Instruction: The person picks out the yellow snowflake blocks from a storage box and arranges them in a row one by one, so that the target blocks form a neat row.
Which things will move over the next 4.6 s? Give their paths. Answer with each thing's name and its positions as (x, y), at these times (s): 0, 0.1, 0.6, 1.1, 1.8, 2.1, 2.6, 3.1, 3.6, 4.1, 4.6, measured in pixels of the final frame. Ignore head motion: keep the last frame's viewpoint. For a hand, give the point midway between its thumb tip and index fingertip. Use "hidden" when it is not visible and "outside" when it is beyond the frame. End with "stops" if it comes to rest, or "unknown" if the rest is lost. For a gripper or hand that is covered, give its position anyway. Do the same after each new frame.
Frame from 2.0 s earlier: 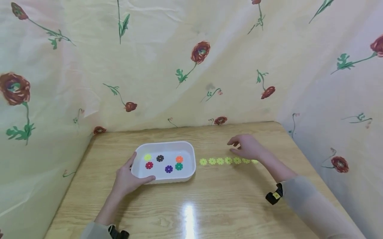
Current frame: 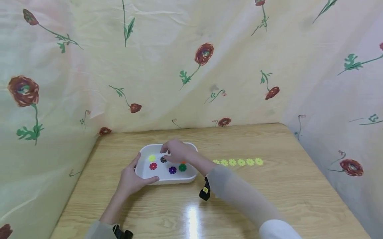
yellow snowflake block: (151, 158) (151, 158) (151, 158) (151, 159) (154, 162) (156, 163) (162, 157) (174, 149) (196, 149) (220, 146) (235, 148)
right hand: (168, 156) (166, 157) (161, 159) (160, 163) (161, 162) (163, 163) (166, 159) (178, 152) (200, 152) (225, 148) (240, 148)

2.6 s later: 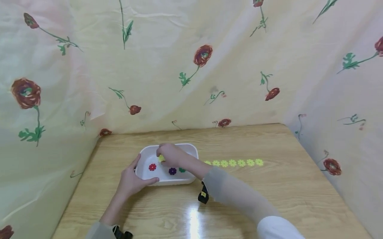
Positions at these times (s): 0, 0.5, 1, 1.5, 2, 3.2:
yellow snowflake block: (162, 158) (173, 151) (196, 151) (220, 148) (235, 150) (261, 156)
right hand: (166, 160) (177, 153) (199, 153) (225, 149) (240, 150) (266, 158)

